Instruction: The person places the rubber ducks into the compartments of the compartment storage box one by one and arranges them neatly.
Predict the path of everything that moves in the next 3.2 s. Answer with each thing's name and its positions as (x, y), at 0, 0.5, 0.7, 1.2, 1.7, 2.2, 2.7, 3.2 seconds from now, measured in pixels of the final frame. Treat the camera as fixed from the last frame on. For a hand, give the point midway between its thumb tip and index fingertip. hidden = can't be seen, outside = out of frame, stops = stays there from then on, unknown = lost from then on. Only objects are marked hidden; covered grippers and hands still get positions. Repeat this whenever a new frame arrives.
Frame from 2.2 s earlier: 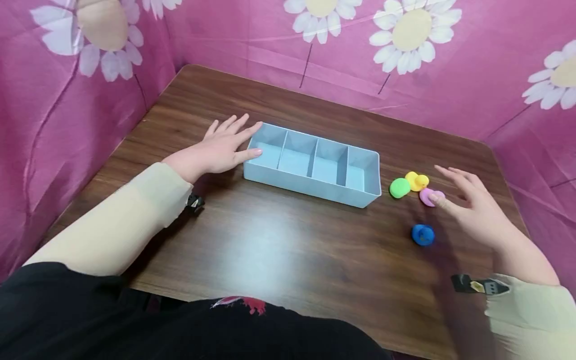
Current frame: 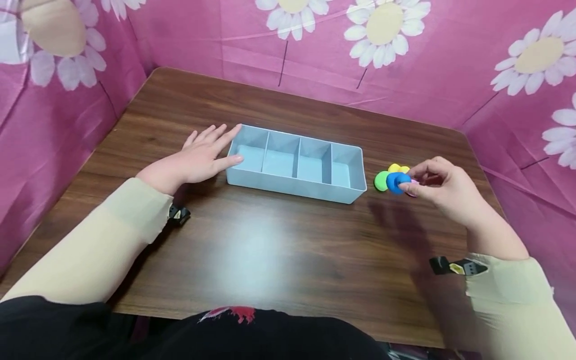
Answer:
blue rubber duck: (398, 183) (344, 151) (319, 146) (267, 139) (245, 142) (244, 150) (243, 155) (243, 158)
right hand: (414, 182) (360, 148) (332, 143) (277, 134) (253, 138) (252, 146) (251, 148) (250, 152)

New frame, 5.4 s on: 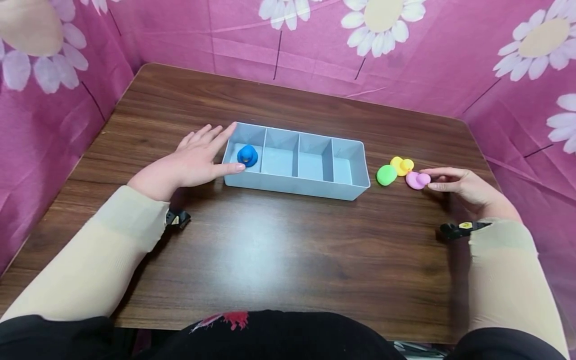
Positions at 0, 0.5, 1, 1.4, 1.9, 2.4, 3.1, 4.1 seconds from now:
pink rubber duck: (418, 180) (418, 180) (426, 174) (422, 149) (358, 129) (302, 137) (283, 152) (277, 160)
right hand: (435, 180) (433, 182) (441, 176) (436, 149) (367, 126) (310, 133) (285, 150) (278, 156)

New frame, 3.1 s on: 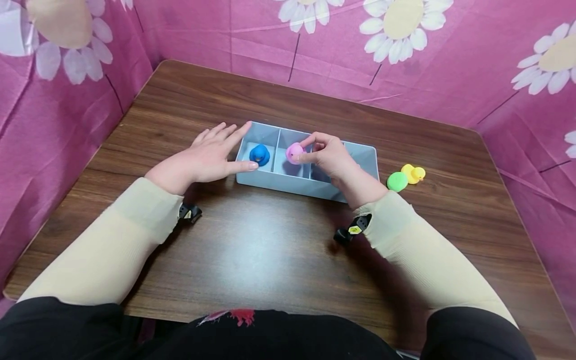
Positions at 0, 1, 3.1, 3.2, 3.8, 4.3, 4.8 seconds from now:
yellow rubber duck: (413, 174) (413, 174) (413, 174) (416, 173) (416, 173) (411, 153) (379, 141)
right hand: (300, 152) (292, 157) (437, 169) (431, 172) (429, 173) (424, 150) (390, 138)

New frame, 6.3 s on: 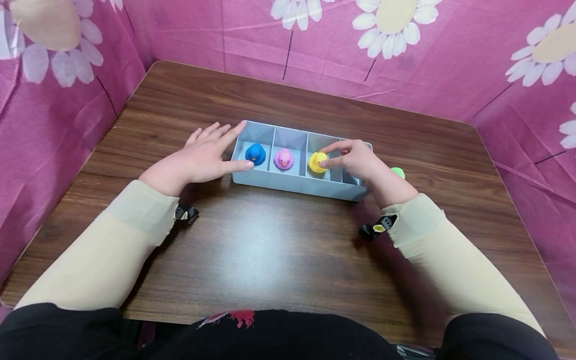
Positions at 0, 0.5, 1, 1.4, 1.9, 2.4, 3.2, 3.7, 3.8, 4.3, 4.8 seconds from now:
green rubber duck: (398, 174) (398, 174) (398, 174) (398, 174) (398, 174) (396, 177) (401, 164) (382, 145) (376, 145) (357, 162) (353, 169)
right hand: (326, 159) (325, 161) (336, 151) (401, 132) (418, 175) (409, 177) (415, 160) (396, 139) (389, 139) (367, 158) (362, 167)

